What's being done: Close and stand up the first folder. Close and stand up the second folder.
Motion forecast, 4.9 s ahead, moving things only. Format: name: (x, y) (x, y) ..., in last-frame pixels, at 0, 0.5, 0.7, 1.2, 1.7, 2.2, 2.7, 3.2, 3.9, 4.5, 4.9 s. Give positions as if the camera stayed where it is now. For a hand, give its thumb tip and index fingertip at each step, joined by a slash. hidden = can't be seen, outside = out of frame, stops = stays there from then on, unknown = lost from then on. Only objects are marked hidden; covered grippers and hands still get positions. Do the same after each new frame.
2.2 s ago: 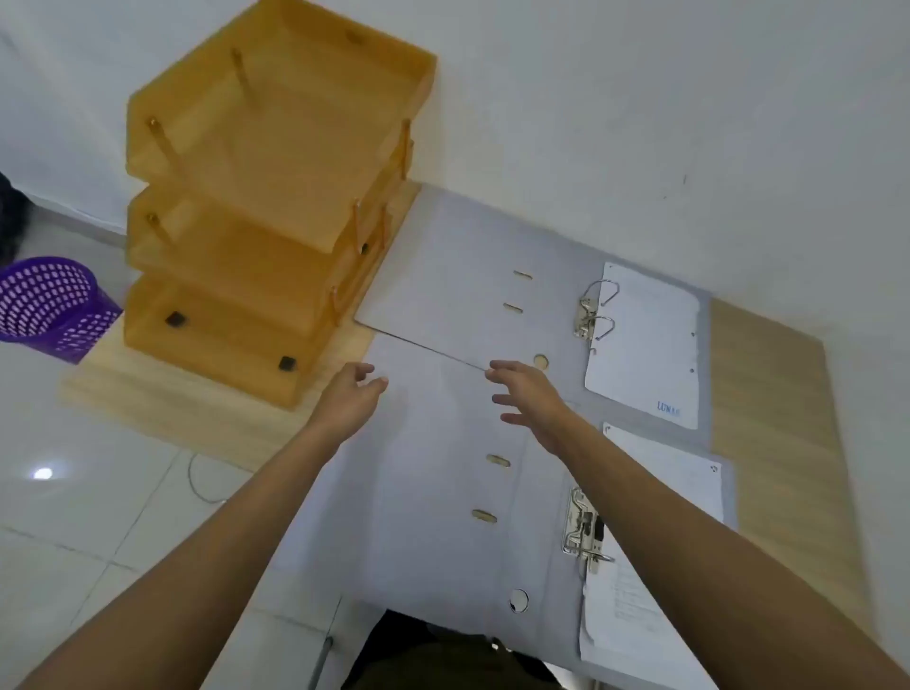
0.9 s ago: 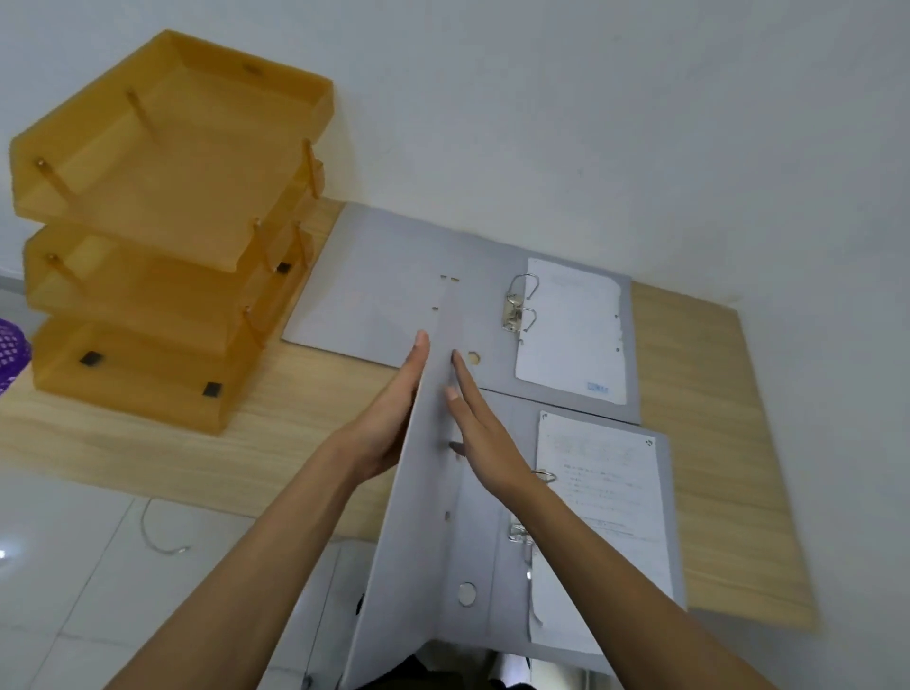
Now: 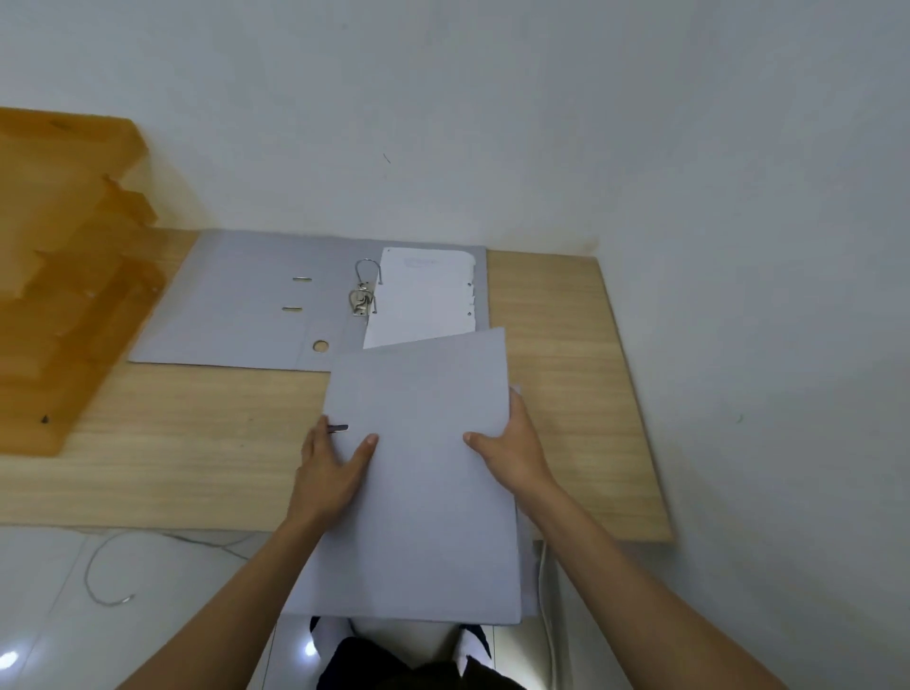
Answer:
grey lever arch folder: (419, 477) (430, 489) (427, 489) (471, 473) (511, 382) (594, 324) (615, 295) (636, 269) (622, 268) (638, 294) (638, 294)
left hand: (372, 434)/(328, 419) (394, 459)/(356, 448) (395, 462)/(362, 455) (434, 383)/(464, 410) (524, 332)/(538, 316) (579, 360)/(571, 269) (628, 334)/(613, 278) (664, 294)/(632, 226) (624, 316)/(614, 270) (500, 313)/(496, 293) (340, 329)/(339, 315)
right hand: (467, 439)/(491, 390) (478, 469)/(497, 408) (463, 490)/(477, 448) (508, 422)/(521, 408) (537, 288)/(556, 274) (591, 327)/(622, 290) (667, 295)/(680, 280) (681, 290)/(692, 269) (671, 304)/(691, 272) (545, 310)/(549, 289) (394, 332)/(394, 318)

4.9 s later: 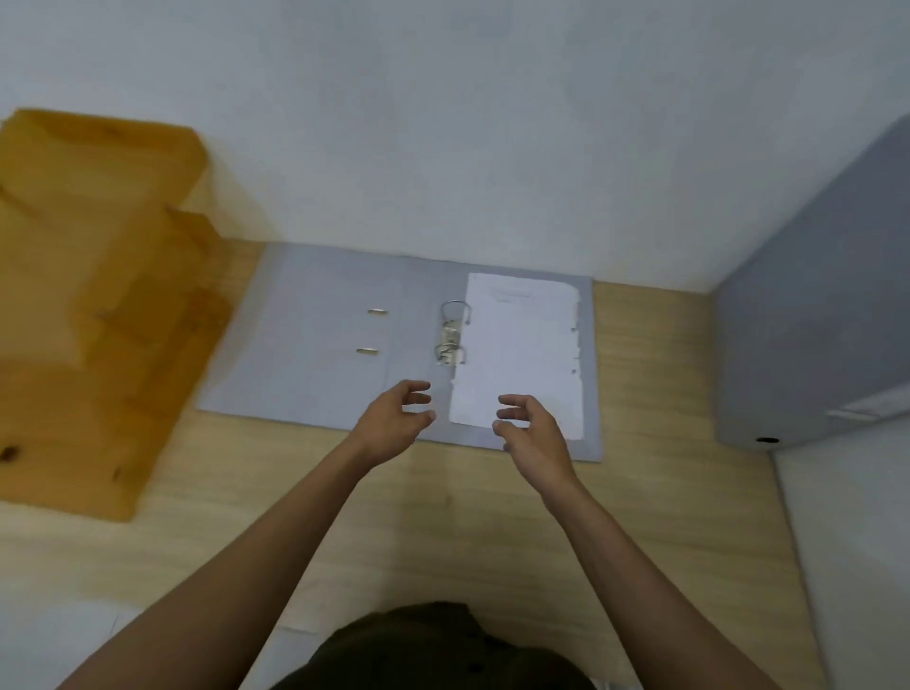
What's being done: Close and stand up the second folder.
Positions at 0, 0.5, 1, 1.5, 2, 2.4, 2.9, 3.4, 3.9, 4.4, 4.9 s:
grey lever arch folder: (412, 346) (422, 352) (437, 399) (446, 402) (417, 392) (477, 382) (516, 414) (517, 430) (527, 424) (587, 358) (729, 358)
left hand: (433, 411)/(428, 385) (330, 404)/(327, 361) (313, 442)/(297, 408) (262, 411)/(246, 411) (236, 312)/(270, 307) (450, 336)/(428, 310) (477, 416)/(439, 399) (499, 444)/(442, 414) (490, 371)/(521, 394) (644, 374)/(625, 355) (783, 476)/(746, 352)
right hand: (499, 422)/(497, 399) (378, 402)/(378, 386) (357, 410)/(359, 384) (329, 414)/(343, 385) (265, 353)/(282, 328) (447, 311)/(451, 298) (585, 411)/(619, 362) (543, 457)/(575, 411) (556, 400)/(580, 389) (670, 337)/(670, 295) (817, 432)/(838, 363)

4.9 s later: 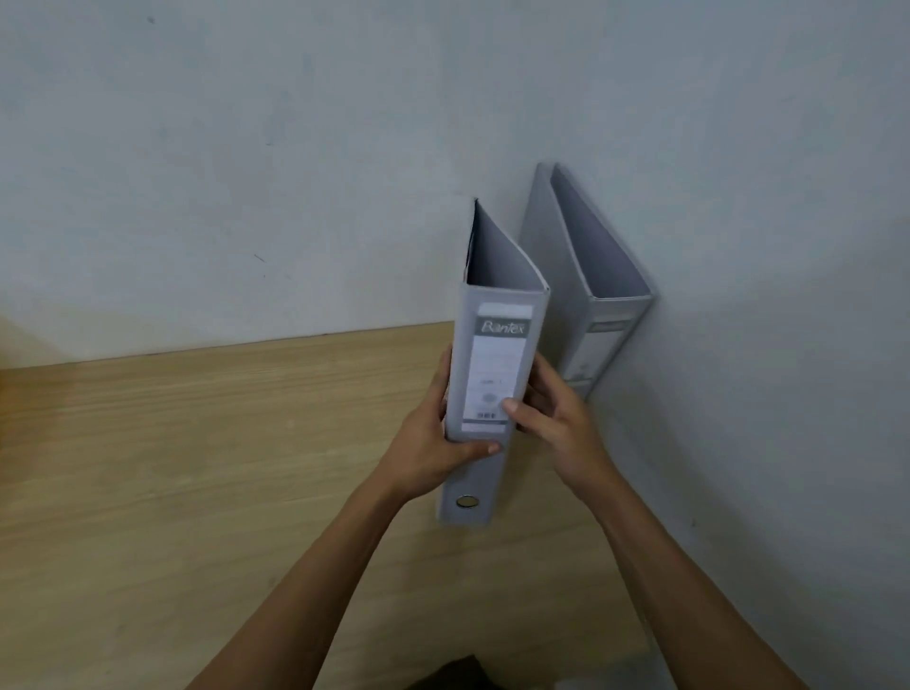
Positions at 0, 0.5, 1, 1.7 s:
grey lever arch folder: (492, 363) (528, 345) (528, 318) (527, 311)
left hand: (499, 448)/(460, 354) (529, 441)/(492, 350) (517, 408)/(490, 328) (513, 397)/(492, 322)
right hand: (502, 402)/(511, 345) (554, 412)/(554, 374) (548, 377)/(563, 380) (552, 364)/(556, 375)

